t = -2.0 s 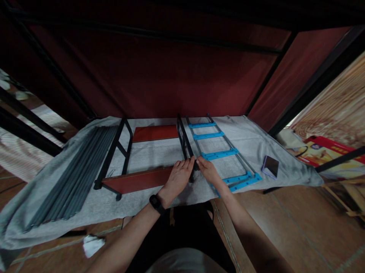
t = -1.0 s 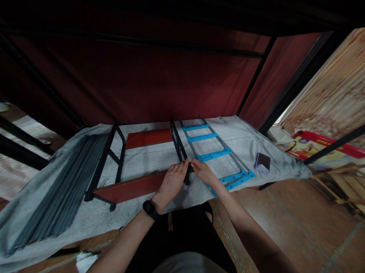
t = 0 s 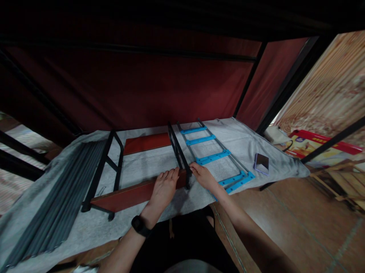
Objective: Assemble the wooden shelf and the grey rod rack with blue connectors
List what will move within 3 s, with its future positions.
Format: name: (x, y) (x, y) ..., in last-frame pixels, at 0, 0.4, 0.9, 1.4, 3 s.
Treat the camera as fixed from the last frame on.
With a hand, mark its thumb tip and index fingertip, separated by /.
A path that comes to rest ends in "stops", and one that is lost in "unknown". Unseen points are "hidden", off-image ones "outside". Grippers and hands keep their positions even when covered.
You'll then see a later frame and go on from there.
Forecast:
left hand: (176, 178)/(179, 170) (164, 183)/(165, 174) (160, 184)/(163, 175) (154, 187)/(157, 176) (82, 205)/(86, 203)

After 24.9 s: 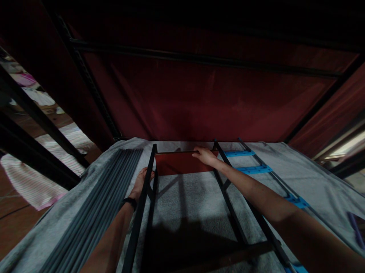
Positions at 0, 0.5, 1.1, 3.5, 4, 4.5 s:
left hand: (155, 175)/(152, 173) (155, 176)/(153, 174) (155, 176)/(153, 175) (156, 175)/(153, 174) (157, 174)/(153, 174) (138, 150)/(137, 146)

